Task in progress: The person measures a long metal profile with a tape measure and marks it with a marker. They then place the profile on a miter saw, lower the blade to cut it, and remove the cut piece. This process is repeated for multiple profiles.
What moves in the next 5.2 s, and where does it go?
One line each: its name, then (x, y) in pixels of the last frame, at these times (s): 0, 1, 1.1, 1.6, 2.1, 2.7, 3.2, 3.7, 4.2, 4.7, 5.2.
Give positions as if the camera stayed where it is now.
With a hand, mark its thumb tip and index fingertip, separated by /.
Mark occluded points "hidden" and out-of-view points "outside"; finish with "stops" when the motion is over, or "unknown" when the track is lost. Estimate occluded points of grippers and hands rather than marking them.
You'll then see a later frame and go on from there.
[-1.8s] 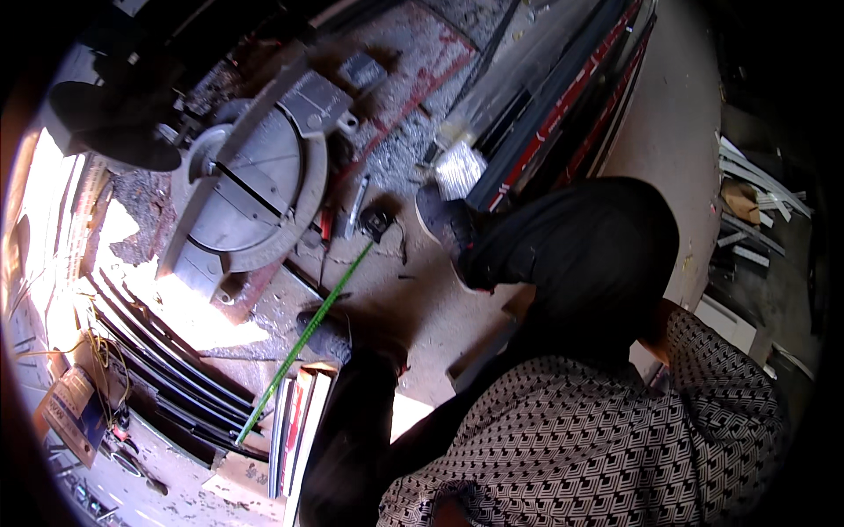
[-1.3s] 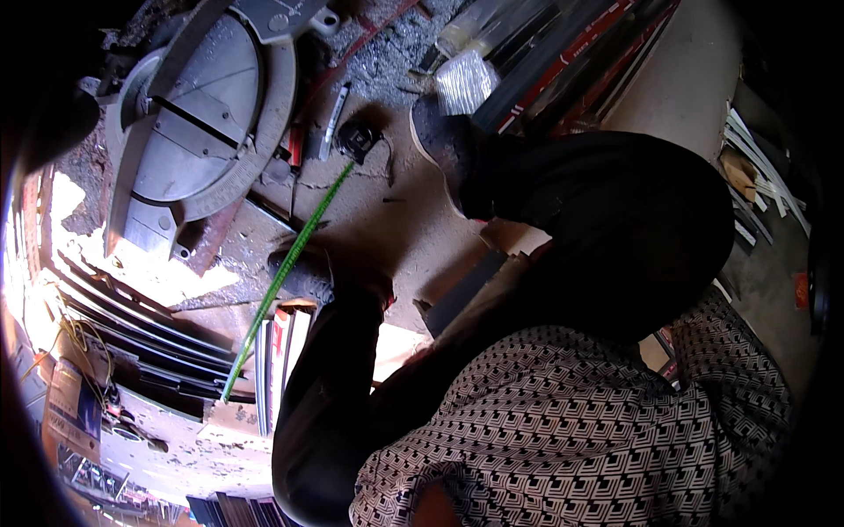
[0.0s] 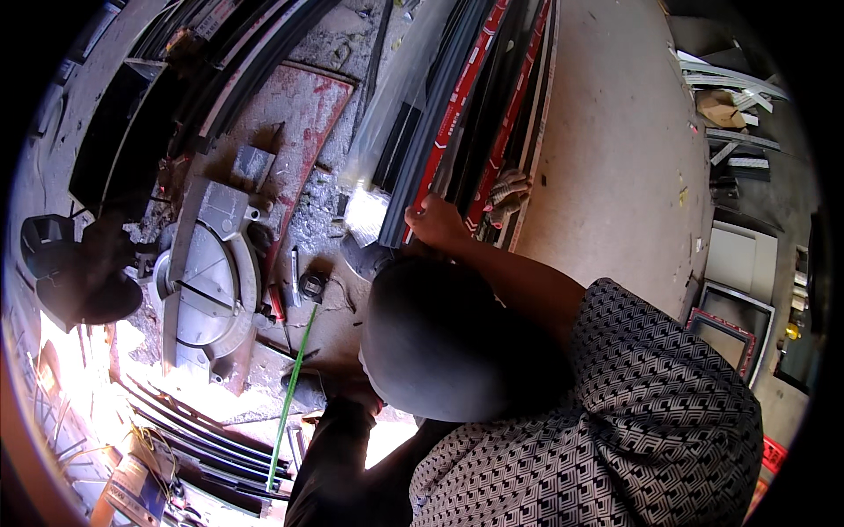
long dark metal profile with red film: (455, 108) (439, 129) (438, 133) (468, 52) (491, 42) (463, 88) (435, 121) (418, 132) (413, 127) (408, 125) (391, 132)
long dark metal profile with red film: (434, 108) (434, 108) (434, 108) (434, 108) (444, 45) (415, 97) (404, 133) (388, 129) (400, 129) (407, 130) (402, 121)
left hand: (264, 444)/(270, 442) (373, 266)/(360, 253) (374, 253)/(358, 238) (396, 252)/(372, 229) (388, 247)/(369, 234) (357, 219)/(378, 244) (347, 220)/(376, 235) (321, 207)/(354, 232) (334, 208)/(359, 236) (340, 205)/(361, 241) (358, 213)/(369, 236)
right hand: (404, 208)/(424, 211) (412, 188)/(405, 198) (413, 185)/(404, 196) (415, 192)/(408, 201) (433, 206)/(434, 207) (429, 192)/(423, 180) (419, 173)/(402, 168) (404, 165)/(377, 161) (396, 162)/(358, 151) (392, 162)/(357, 156) (378, 168)/(361, 167)

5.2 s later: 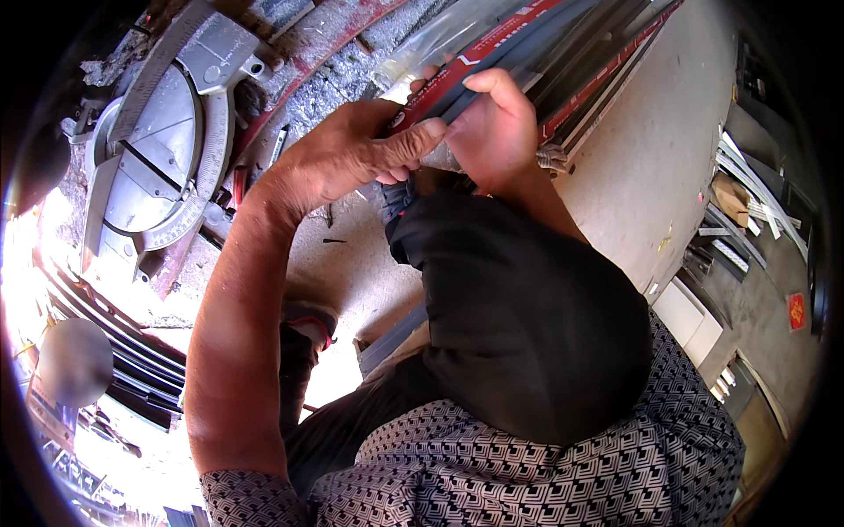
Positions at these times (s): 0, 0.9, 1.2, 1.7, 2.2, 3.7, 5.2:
long dark metal profile with red film: (494, 41) (494, 45) (489, 45) (483, 47) (486, 49) hidden outside
left hand: (442, 123)/(418, 153) (449, 156)/(418, 151) (441, 148)/(429, 150) (437, 119)/(428, 149) (434, 92)/(428, 143) unknown
right hand: (476, 78)/(450, 64) (463, 87)/(432, 61) (459, 84)/(442, 59) (468, 75)/(442, 55) (490, 72)/(453, 44) unknown

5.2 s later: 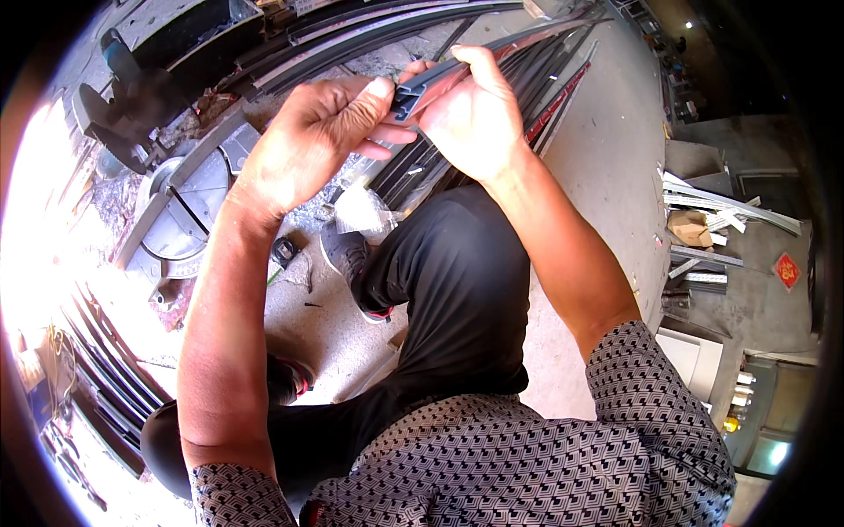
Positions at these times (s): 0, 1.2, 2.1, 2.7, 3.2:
long dark metal profile with red film: (501, 50) (502, 46) (568, 40) (573, 45) (552, 60)
long dark metal profile with red film: (496, 43) (497, 40) (564, 33) (569, 37) (548, 51)
left hand: (391, 86)/(404, 107) (402, 72)/(414, 101) (411, 121)/(386, 105) (415, 123)/(370, 122) (338, 223)/(308, 205)
right hand: (463, 45)/(423, 55) (464, 47)/(426, 63) (437, 62)/(422, 72) (427, 71)/(410, 80) (450, 58)/(437, 74)

